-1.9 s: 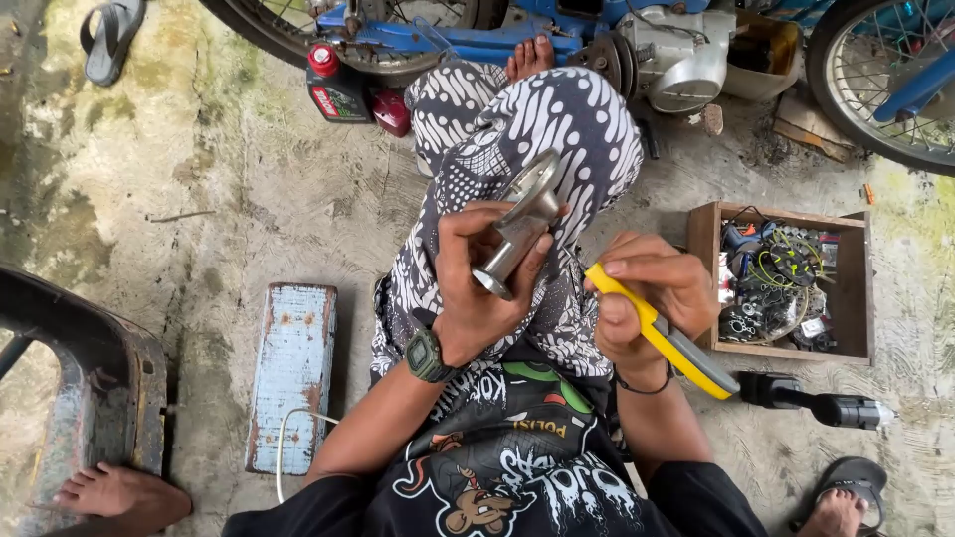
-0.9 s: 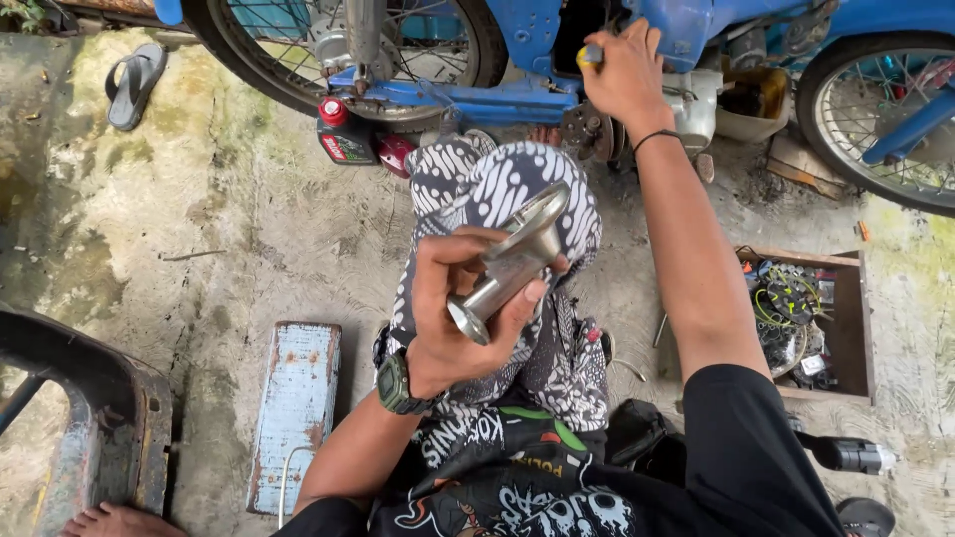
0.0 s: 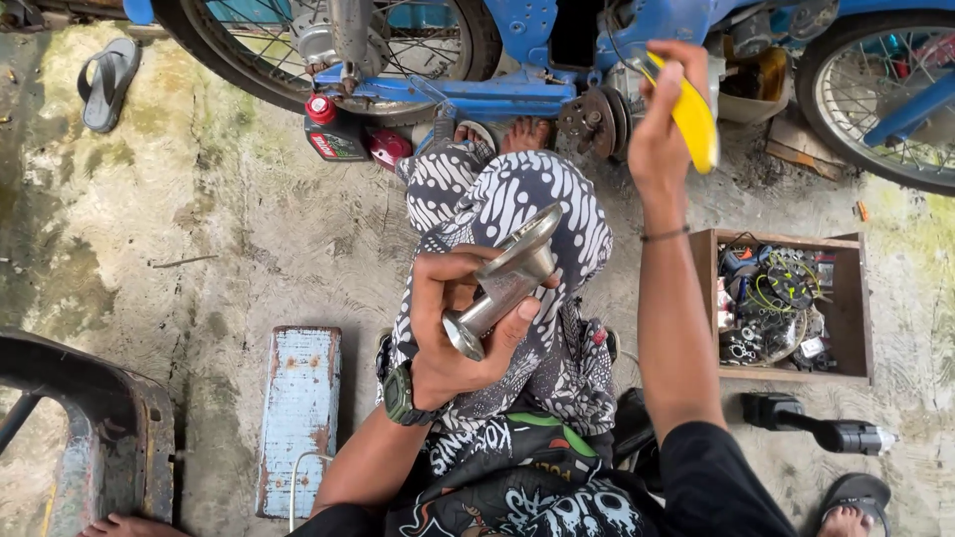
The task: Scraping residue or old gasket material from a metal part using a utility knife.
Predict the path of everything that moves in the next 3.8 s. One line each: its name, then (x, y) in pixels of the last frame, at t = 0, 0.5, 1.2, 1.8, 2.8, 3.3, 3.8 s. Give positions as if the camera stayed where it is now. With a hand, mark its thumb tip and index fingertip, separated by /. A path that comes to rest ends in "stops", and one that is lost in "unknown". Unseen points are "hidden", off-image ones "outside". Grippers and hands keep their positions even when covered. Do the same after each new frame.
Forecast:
flanged silver metal part: (509, 277) (512, 298) (567, 226) (582, 131) (574, 177) (593, 236) (609, 310)
yellow utility knife: (686, 112) (652, 367) (649, 348) (654, 208) (639, 265) (674, 355) (704, 438)
left hand: (534, 308)/(485, 281) (526, 309)/(494, 278) (585, 254)/(553, 222) (582, 167)/(557, 127) (584, 223)/(549, 176) (600, 269)/(566, 230) (608, 342)/(582, 311)
right hand: (670, 68)/(650, 51) (609, 304)/(623, 290) (572, 282)/(597, 287) (577, 178)/(603, 181) (569, 224)/(588, 230) (618, 288)/(626, 314) (631, 354)/(667, 370)

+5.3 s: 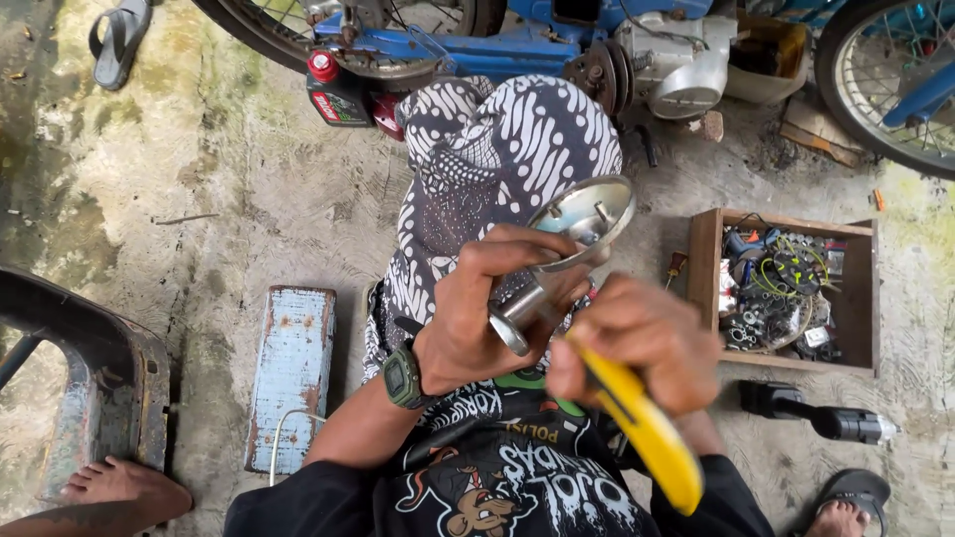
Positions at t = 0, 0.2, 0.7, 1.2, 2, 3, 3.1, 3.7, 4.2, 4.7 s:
flanged silver metal part: (564, 260) (566, 257) (554, 249) (534, 251) (511, 230) (514, 239) (520, 243) (516, 246) (508, 249) (511, 231)
yellow utility knife: (634, 418) (643, 409) (628, 408) (610, 384) (599, 343) (602, 357) (611, 358) (601, 372) (628, 359) (590, 341)
left hand: (568, 297)/(536, 258) (579, 297)/(568, 260) (565, 287)/(526, 253) (542, 286)/(513, 253) (524, 254)/(496, 237) (530, 260)/(503, 246) (536, 261)/(506, 248) (537, 276)/(504, 257) (530, 269)/(490, 256) (526, 252)/(497, 229)
right hand: (571, 328)/(589, 374) (581, 326)/(602, 347) (564, 320)/(581, 339) (550, 296)/(566, 314) (530, 253)/(549, 258) (540, 264)/(559, 272) (546, 266)/(563, 274) (541, 278)/(554, 298) (569, 277)/(585, 277) (525, 281)/(547, 265)

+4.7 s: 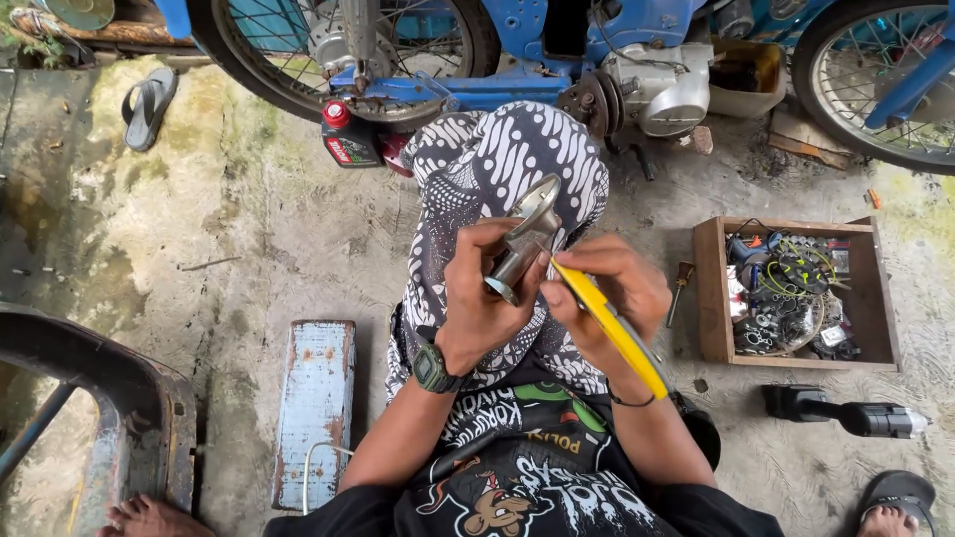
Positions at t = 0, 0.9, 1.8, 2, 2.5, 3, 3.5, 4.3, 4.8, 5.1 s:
flanged silver metal part: (525, 234) (518, 245) (514, 249) (513, 249) (513, 246) (513, 248) (509, 246) (507, 241) (497, 241) (508, 239)
yellow utility knife: (609, 324) (598, 330) (603, 324) (600, 325) (600, 323) (593, 331) (591, 324) (589, 318) (621, 315) (585, 331)
left hand: (541, 253)/(513, 233) (531, 266)/(507, 250) (529, 267)/(503, 255) (530, 264)/(503, 255) (528, 262)/(502, 252) (528, 265)/(502, 254) (528, 264)/(501, 255) (530, 264)/(499, 251) (520, 251)/(484, 246) (552, 268)/(504, 250)
right hand: (543, 274)/(562, 258) (536, 272)/(553, 276) (541, 268)/(557, 270) (538, 270)/(555, 274) (538, 262)/(557, 269) (529, 277)/(550, 278) (531, 270)/(549, 274) (528, 270)/(544, 274) (576, 258)/(586, 255) (538, 280)/(554, 266)

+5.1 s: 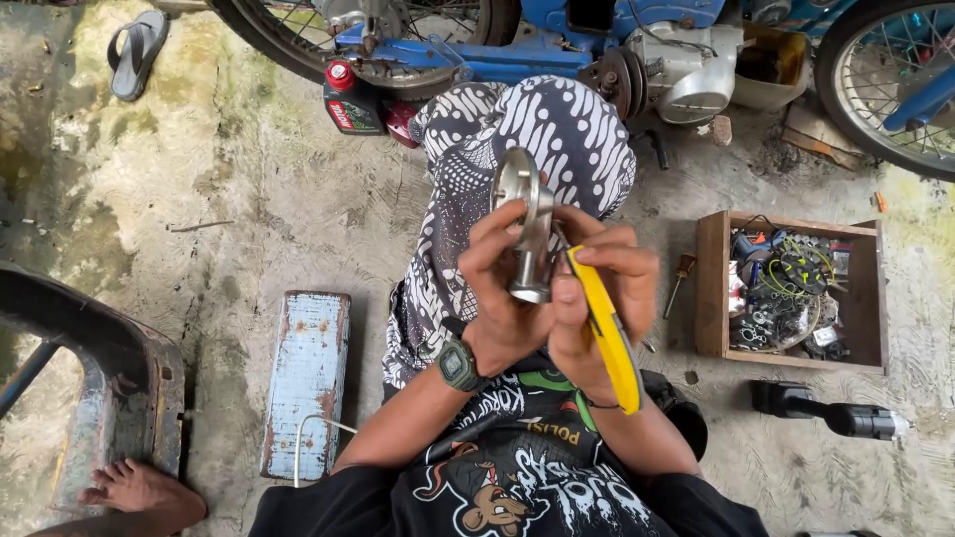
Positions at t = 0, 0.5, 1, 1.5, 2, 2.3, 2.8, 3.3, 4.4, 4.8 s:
flanged silver metal part: (527, 224) (566, 277) (547, 268) (513, 221) (509, 225) (503, 230) (504, 231) (506, 236) (528, 263) (555, 212)
yellow utility knife: (607, 328) (686, 281) (664, 252) (647, 288) (575, 324) (566, 323) (572, 327) (606, 318) (626, 235) (652, 250)
left hand: (570, 257)/(523, 236) (525, 313)/(506, 307) (568, 305)/(568, 224) (483, 203)/(497, 168) (480, 222)/(488, 189) (473, 226)/(479, 195) (472, 220)/(511, 211) (475, 208)/(496, 216) (524, 231)/(553, 220) (486, 222)/(529, 163)
right hand: (562, 271)/(578, 257) (663, 224)/(662, 213) (571, 209)/(595, 196) (602, 254)/(619, 231) (542, 281)/(557, 273) (539, 280)/(555, 275) (534, 280)/(545, 276) (560, 278)/(584, 265) (579, 232)/(574, 192) (676, 237)/(666, 206)

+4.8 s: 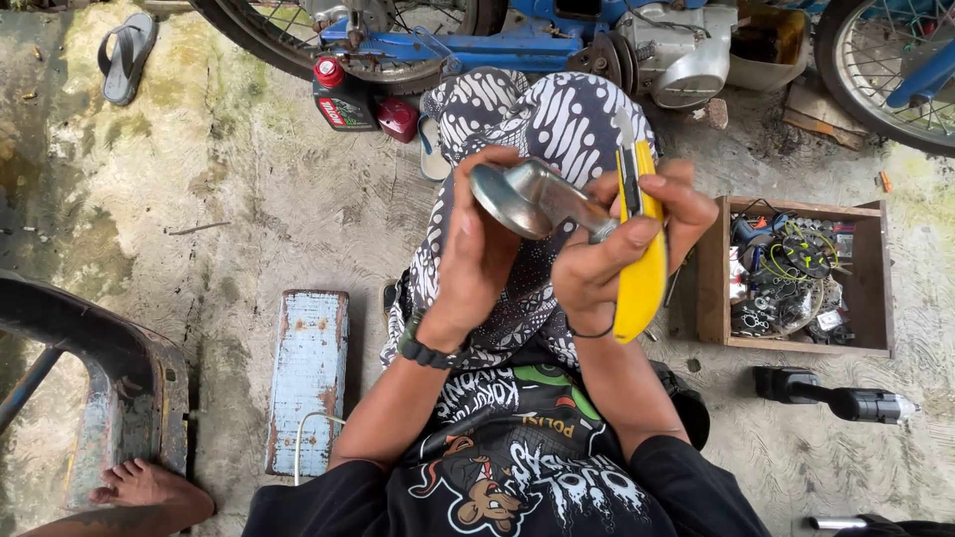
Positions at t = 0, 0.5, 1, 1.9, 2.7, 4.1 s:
flanged silver metal part: (537, 200) (518, 194) (529, 178) (507, 211) (514, 218) (514, 220)
yellow utility knife: (637, 236) (576, 290) (568, 268) (579, 293) (572, 309) (587, 302)
left hand: (467, 212)/(512, 150) (465, 158)/(536, 126) (471, 174)/(540, 116) (490, 200)/(526, 152) (500, 222)/(531, 167) (503, 230)/(525, 169)
right hand: (660, 222)/(650, 190) (563, 260)/(567, 241) (539, 242)/(564, 226) (534, 263)/(540, 235) (521, 266)/(539, 249) (531, 242)/(538, 227)

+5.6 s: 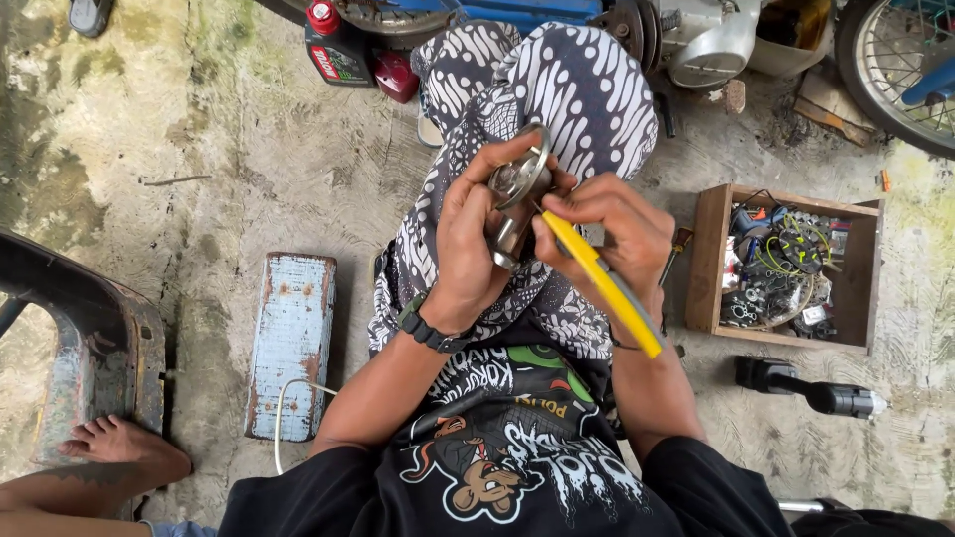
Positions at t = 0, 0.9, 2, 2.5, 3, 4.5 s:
yellow utility knife: (601, 282) (593, 293) (582, 297) (585, 294) (583, 296) (598, 277)
right hand: (540, 225)/(550, 206) (527, 231)/(536, 216) (519, 236)/(529, 221) (518, 234)/(530, 215) (511, 241)/(522, 223) (529, 229)/(541, 208)

